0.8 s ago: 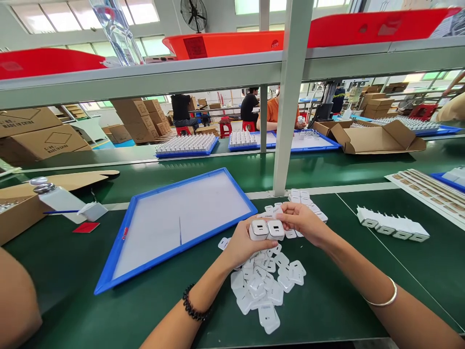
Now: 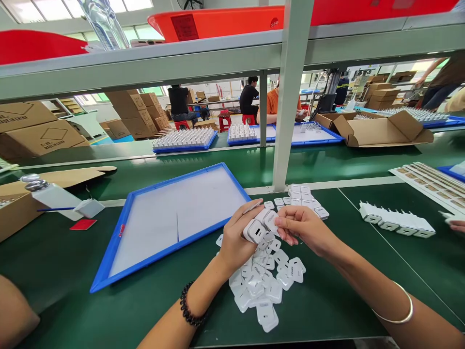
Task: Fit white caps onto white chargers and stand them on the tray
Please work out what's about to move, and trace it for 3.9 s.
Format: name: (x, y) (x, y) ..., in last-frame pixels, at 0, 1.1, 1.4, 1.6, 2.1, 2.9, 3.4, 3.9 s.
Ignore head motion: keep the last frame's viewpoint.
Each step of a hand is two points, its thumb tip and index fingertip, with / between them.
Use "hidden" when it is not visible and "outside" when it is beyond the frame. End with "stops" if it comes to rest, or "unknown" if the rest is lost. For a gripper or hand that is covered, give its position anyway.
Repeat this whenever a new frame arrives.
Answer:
white charger cap: (271, 221) (276, 226) (276, 226) (273, 224) (273, 225) (275, 230) (273, 227) (273, 226)
left hand: (262, 227)/(267, 208) (276, 237)/(276, 216) (280, 238)/(278, 216) (280, 238)/(277, 216) (281, 241)/(276, 218) (280, 243)/(279, 219) (273, 237)/(274, 214) (271, 235)/(274, 214)
right hand: (271, 219)/(283, 231) (273, 222)/(294, 234) (272, 221)/(294, 236) (269, 223)/(295, 230) (269, 241)/(287, 232) (274, 236)/(280, 219) (276, 238)/(279, 225) (275, 235)/(279, 225)

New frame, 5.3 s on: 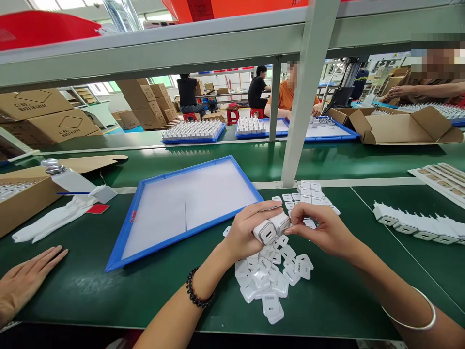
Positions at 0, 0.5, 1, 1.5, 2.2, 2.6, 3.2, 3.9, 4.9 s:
pair of white chargers: (272, 229) (270, 226) (268, 221) (267, 227) (241, 209) (252, 216) (266, 226) (267, 227) (270, 224)
left hand: (277, 232)/(286, 213) (273, 229)/(285, 215) (273, 224)/(281, 208) (270, 226)/(281, 210) (254, 210)/(250, 189) (267, 221)/(264, 198) (275, 227)/(278, 206) (275, 228)/(280, 206) (278, 227)/(283, 207)
right hand: (284, 228)/(298, 231) (282, 226)/(290, 232) (288, 224)/(295, 236) (294, 237)/(289, 248) (295, 232)/(301, 236) (288, 220)/(290, 230) (285, 223)/(296, 238) (284, 223)/(297, 239) (281, 221)/(298, 237)

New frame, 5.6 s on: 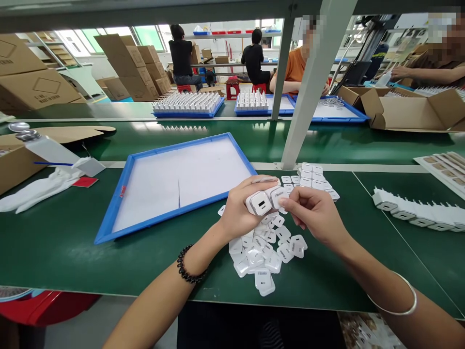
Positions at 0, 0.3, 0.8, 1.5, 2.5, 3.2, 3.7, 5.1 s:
pair of white chargers: (266, 201) (268, 204) (275, 214) (272, 211) (265, 196) (264, 199) (266, 202) (269, 203)
white charger cap: (280, 198) (279, 200) (287, 213) (286, 211) (275, 193) hidden hidden hidden
white charger cap: hidden hidden hidden hidden (286, 192) (275, 202) (269, 207) (269, 208)
left hand: (282, 212)/(281, 187) (284, 214)/(284, 190) (291, 223)/(297, 202) (291, 230)/(295, 203) (271, 200)/(276, 184) (270, 202)/(277, 185) (272, 203)/(279, 186) (271, 205)/(281, 189)
right hand: (277, 199)/(296, 215) (270, 210)/(301, 217) (286, 192)/(304, 220) (285, 204)/(304, 226) (283, 194)/(290, 210) (275, 205)/(281, 210) (271, 213)/(281, 220) (269, 209)/(283, 221)

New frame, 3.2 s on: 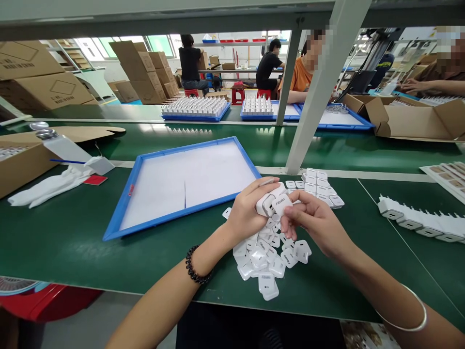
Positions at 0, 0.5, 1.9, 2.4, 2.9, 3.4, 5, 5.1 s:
pair of white chargers: (270, 202) (273, 205) (276, 206) (281, 209) (287, 220) (283, 211) hidden hidden
white charger cap: hidden hidden hidden (292, 205) (298, 214) (295, 209) hidden hidden
white charger cap: (282, 205) (276, 209) (275, 211) (273, 212) (278, 227) (274, 212) hidden hidden
left hand: (277, 205)/(284, 189) (278, 206)/(286, 189) (277, 208)/(288, 192) (290, 214)/(294, 197) (286, 221)/(304, 201) (300, 224)/(300, 203) unknown
right hand: (282, 208)/(288, 213) (278, 215)/(288, 223) (275, 212)/(290, 225) (274, 215)/(294, 199) (277, 215)/(276, 202) (286, 202)/(278, 191) (298, 170)/(298, 181) (305, 163)/(302, 175)

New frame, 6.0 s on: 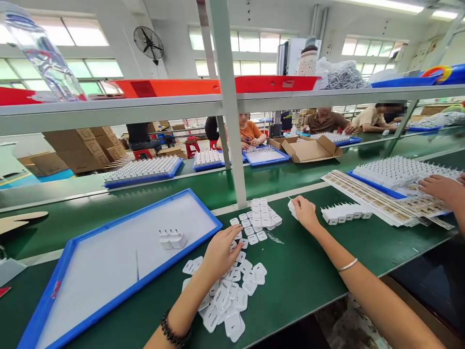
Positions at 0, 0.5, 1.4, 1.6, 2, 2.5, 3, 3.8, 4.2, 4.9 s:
pair of white chargers: (294, 208) (297, 216) (300, 214) (295, 210) (242, 232) (233, 240) (236, 242) (242, 247) (232, 237) (225, 234)
white charger cap: hidden hidden hidden hidden hidden hidden hidden (237, 225) (247, 212) (232, 228)
left hand: (240, 242)/(243, 228) (242, 233)/(244, 238) (255, 249)/(255, 232) (251, 248)/(250, 227) (237, 245)/(242, 222) (243, 246)/(241, 229) (247, 250)/(244, 231) (250, 257)/(249, 242) (243, 244)/(239, 226) (233, 236)/(230, 221)
right hand: (287, 201)/(289, 201) (242, 223)/(249, 229) (290, 215)/(304, 207) (291, 214)/(298, 207) (238, 246)/(236, 234) (240, 224)/(236, 218) (236, 219)/(241, 223) (231, 227)/(242, 227) (240, 211)/(249, 211) (233, 225)/(242, 236)

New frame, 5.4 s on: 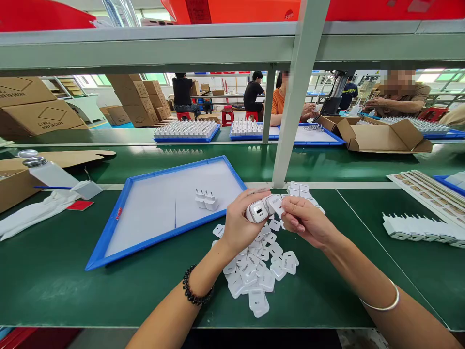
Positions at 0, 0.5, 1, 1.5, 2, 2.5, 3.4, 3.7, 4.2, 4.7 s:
pair of white chargers: (264, 208) (263, 208) (263, 210) (264, 210) (265, 210) (266, 210) (265, 212) (265, 215) (276, 225) (266, 210)
white charger cap: (275, 204) (277, 205) (276, 205) (276, 204) (275, 204) (275, 204) (275, 210) (275, 215) (286, 225) (274, 208)
white charger cap: hidden hidden hidden hidden hidden hidden hidden hidden (279, 199) (288, 193)
left hand: (273, 212)/(274, 196) (271, 212)/(272, 195) (268, 212)/(273, 197) (270, 212)/(275, 197) (271, 212)/(275, 197) (275, 214)/(276, 198) (283, 220)/(279, 202) (282, 226)/(283, 209) (284, 233)/(290, 219) (274, 216)/(276, 200)
right hand: (280, 201)/(290, 216) (281, 201)/(290, 215) (279, 201)/(287, 216) (277, 201)/(285, 217) (276, 203)/(286, 219) (274, 202)/(285, 218) (267, 213)/(287, 220) (274, 208)/(285, 229) (277, 199)/(282, 205) (283, 195)/(287, 194)

